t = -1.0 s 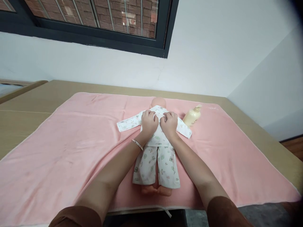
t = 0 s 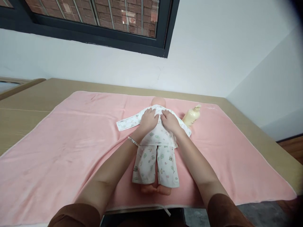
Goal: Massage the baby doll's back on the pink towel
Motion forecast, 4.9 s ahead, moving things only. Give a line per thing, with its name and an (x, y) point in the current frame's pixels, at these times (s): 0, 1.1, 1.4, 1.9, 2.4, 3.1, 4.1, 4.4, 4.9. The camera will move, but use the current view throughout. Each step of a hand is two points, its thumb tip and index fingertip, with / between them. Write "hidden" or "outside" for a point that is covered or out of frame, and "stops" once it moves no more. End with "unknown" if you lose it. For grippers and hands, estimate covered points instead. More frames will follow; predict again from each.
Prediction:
left hand: (157, 115)/(156, 112) (155, 114)/(154, 117) (155, 119)/(154, 122) (154, 119)/(155, 122) (156, 114)/(155, 113) (156, 115)/(156, 110) (155, 117)/(156, 119) (155, 116)/(156, 118) (155, 119)/(156, 121)
right hand: (162, 115)/(160, 115) (162, 115)/(159, 112) (161, 119)/(160, 121) (159, 119)/(159, 120) (161, 115)/(160, 111) (161, 115)/(161, 110) (162, 117)/(160, 115) (161, 118)/(160, 118) (161, 119)/(161, 122)

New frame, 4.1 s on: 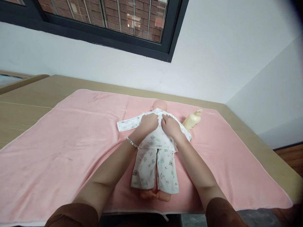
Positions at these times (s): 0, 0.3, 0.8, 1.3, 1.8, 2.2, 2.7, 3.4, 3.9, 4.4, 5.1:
left hand: (157, 119)/(157, 121) (157, 118)/(157, 120) (156, 121)/(158, 123) (159, 122)/(160, 124) (157, 121)/(157, 123) (157, 118)/(156, 117) (160, 115)/(157, 115) (160, 116)/(158, 111) stops
right hand: (163, 120)/(162, 117) (163, 120)/(161, 120) (163, 121)/(162, 125) (163, 122)/(163, 126) (163, 121)/(162, 125) (163, 118)/(162, 118) (163, 117)/(163, 113) (162, 118)/(163, 112) (162, 118)/(163, 112) (161, 117)/(162, 112) (163, 118)/(163, 115)

